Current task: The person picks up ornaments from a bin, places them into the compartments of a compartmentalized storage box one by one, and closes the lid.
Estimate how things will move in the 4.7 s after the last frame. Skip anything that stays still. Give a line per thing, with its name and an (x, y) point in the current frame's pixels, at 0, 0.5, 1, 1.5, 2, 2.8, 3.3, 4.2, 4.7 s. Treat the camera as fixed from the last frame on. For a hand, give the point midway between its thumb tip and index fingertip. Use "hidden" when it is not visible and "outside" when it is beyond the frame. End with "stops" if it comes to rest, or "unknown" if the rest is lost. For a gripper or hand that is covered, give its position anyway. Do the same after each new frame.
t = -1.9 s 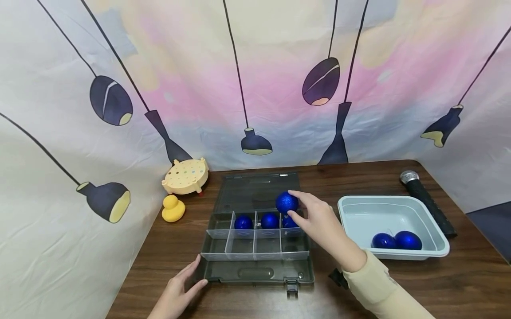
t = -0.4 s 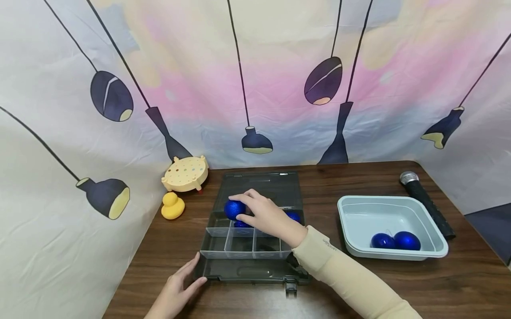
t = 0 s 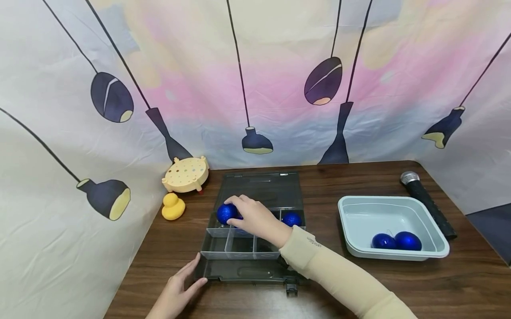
blue ball ornament: (227, 214) (223, 214) (222, 217) (222, 218) stops
right hand: (219, 213) (218, 215) (217, 218) (216, 218) (219, 220) (224, 220) (234, 222) (268, 224) (300, 218)

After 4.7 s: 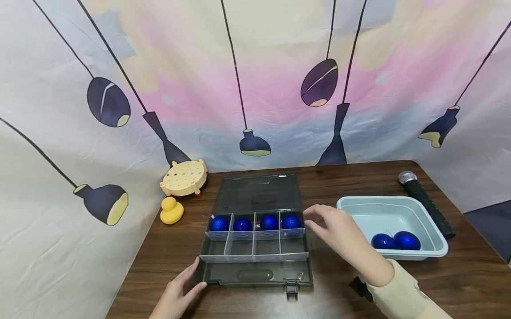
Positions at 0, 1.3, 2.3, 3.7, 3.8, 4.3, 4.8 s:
blue ball ornament: (406, 242) (406, 242) (406, 241) (396, 223) (392, 220) (371, 212) (342, 217)
right hand: (299, 219) (393, 225) (400, 237) (388, 221) (385, 218) (365, 213) (337, 218)

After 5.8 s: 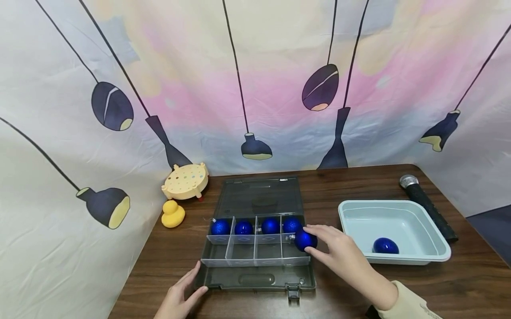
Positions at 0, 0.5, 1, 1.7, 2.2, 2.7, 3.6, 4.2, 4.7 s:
blue ball ornament: (306, 239) (299, 243) (298, 245) stops
right hand: (299, 240) (291, 243) (289, 245) (289, 246) (290, 247) (294, 246) (338, 232) (368, 234) (370, 241)

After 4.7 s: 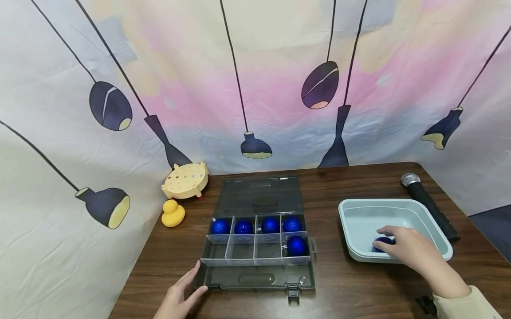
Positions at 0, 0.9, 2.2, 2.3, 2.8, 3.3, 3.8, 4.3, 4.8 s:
glossy blue ball ornament: (383, 245) (381, 244) (360, 220) (356, 219) (329, 221) (310, 234) (294, 241) (280, 247) (275, 243)
right hand: (371, 240) (374, 243) (354, 220) (351, 220) (326, 223) (305, 236) (287, 243) (274, 250) (267, 246)

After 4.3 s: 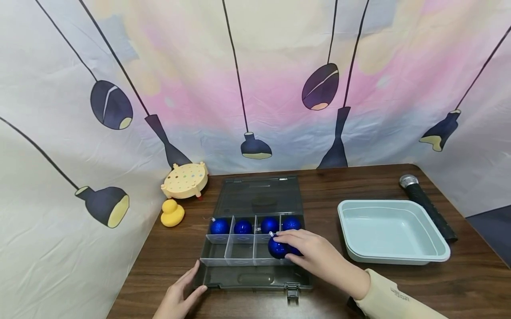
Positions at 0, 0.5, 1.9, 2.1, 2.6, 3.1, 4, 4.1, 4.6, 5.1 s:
glossy blue ball ornament: (279, 246) (274, 243) (270, 247) (270, 247) (268, 247) stops
right hand: (274, 249) (266, 246) (261, 250) (261, 250) (264, 251) (270, 243) (296, 218) stops

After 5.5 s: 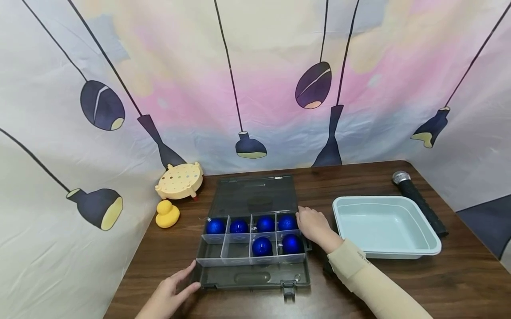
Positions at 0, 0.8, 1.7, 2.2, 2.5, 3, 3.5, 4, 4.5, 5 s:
translucent gray storage box lid: (254, 196) (254, 196) (254, 196) (254, 194) (253, 191) (252, 185) (251, 183) (248, 184) (246, 192) (245, 196)
left hand: (191, 273) (191, 222) (200, 218) (201, 218) (201, 217) (200, 216) stops
right hand: (291, 212) (291, 212) (291, 212) (291, 212) (291, 211) (292, 209) (290, 211) (293, 202) (292, 206) (290, 205)

